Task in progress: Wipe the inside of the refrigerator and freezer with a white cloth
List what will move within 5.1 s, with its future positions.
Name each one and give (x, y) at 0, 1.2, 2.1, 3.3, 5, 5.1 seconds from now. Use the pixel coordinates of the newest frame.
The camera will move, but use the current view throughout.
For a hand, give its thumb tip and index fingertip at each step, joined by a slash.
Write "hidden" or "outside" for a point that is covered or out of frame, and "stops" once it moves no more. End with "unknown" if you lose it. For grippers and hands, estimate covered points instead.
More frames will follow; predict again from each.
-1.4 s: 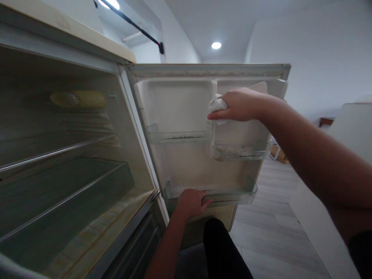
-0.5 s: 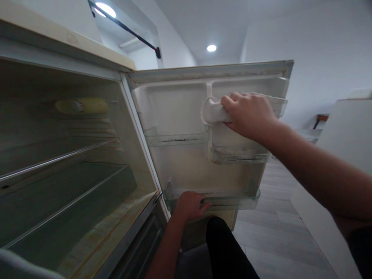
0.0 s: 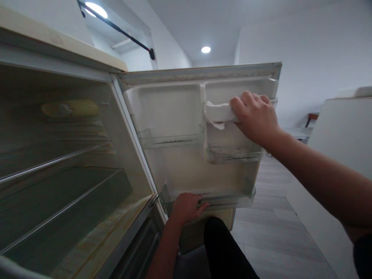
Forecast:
white cloth: (220, 114) (230, 104) (288, 40) (229, 115) (221, 135) (221, 135)
white refrigerator door with clear shelves: (201, 139) (200, 139) (193, 139) (197, 139) (200, 139) (201, 139)
left hand: (208, 204)/(200, 202) (209, 199)/(202, 197) (210, 194)/(203, 194) (209, 199)/(202, 198) (207, 206)/(199, 203) (207, 205)/(199, 203)
right hand: (233, 115)/(231, 106) (221, 111)/(218, 107) (287, 33)/(274, 36) (203, 99)/(209, 107) (209, 137)/(206, 134) (210, 136)/(207, 133)

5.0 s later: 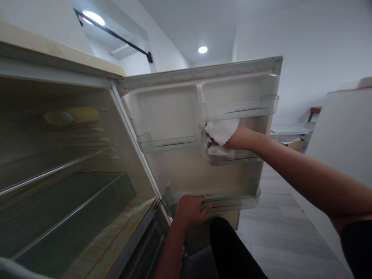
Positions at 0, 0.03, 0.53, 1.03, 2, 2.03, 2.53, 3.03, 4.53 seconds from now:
white cloth: (221, 134) (222, 134) (239, 131) (232, 135) (214, 145) (213, 148) (221, 151) hidden (209, 149)
left hand: (211, 206)/(203, 204) (211, 206)/(203, 204) (211, 206)/(203, 204) (211, 205)/(203, 204) (211, 204)/(204, 202) (211, 204)/(204, 202) (212, 204)/(204, 202) (212, 204)/(204, 202) (213, 198)/(205, 197)
right hand: (209, 138)/(206, 135) (210, 136)/(207, 133) (227, 133)/(226, 127) unknown

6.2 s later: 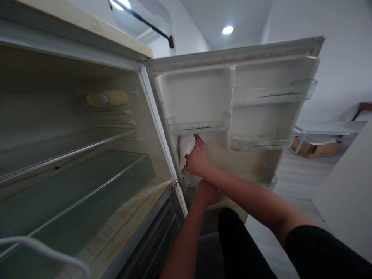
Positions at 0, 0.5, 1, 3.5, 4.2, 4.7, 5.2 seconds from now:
white cloth: (187, 153) (210, 153) hidden (186, 178) (244, 176) (195, 188) (194, 190)
left hand: (223, 191)/(221, 177) (229, 191)/(219, 188) (227, 194)/(219, 189) (209, 196)/(202, 190) (208, 190)/(205, 188) (185, 194)/(178, 185) (188, 187)/(190, 183)
right hand: (182, 162)/(181, 148) (207, 162)/(205, 161) unknown

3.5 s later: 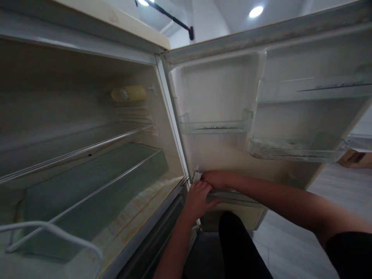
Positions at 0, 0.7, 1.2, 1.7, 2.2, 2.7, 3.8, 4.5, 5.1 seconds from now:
white cloth: (198, 177) (263, 183) (205, 189) (205, 190) (270, 188) (240, 185) (248, 184) (257, 193) (267, 201)
white refrigerator door with clear shelves: (245, 122) (249, 123) (249, 123) (245, 123) (241, 121) (241, 119) (234, 121) stops
left hand: (220, 200)/(213, 192) (220, 193)/(216, 190) (195, 194)/(189, 184) (198, 188)/(201, 183) (205, 187)/(207, 185) (207, 186)/(209, 185) (205, 188)/(207, 183) stops
right hand: (208, 188)/(205, 188) (268, 182)/(267, 185) (211, 195)/(209, 190) (206, 196)/(206, 191) (271, 190)/(265, 186) (244, 187)/(241, 184) (250, 190)/(246, 178) unknown

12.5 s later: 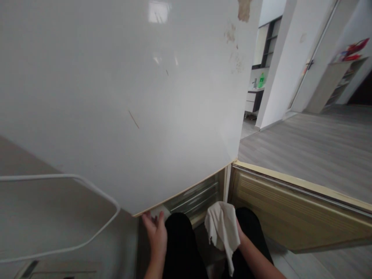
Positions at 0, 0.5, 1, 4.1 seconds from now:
white cloth: (223, 229) (208, 230) (210, 234) hidden
left hand: (165, 211)/(148, 208) (218, 236)/(217, 226) (216, 239)/(215, 229) (189, 194)/(187, 193)
right hand: (226, 211)/(216, 220) (212, 221)/(200, 224) unknown

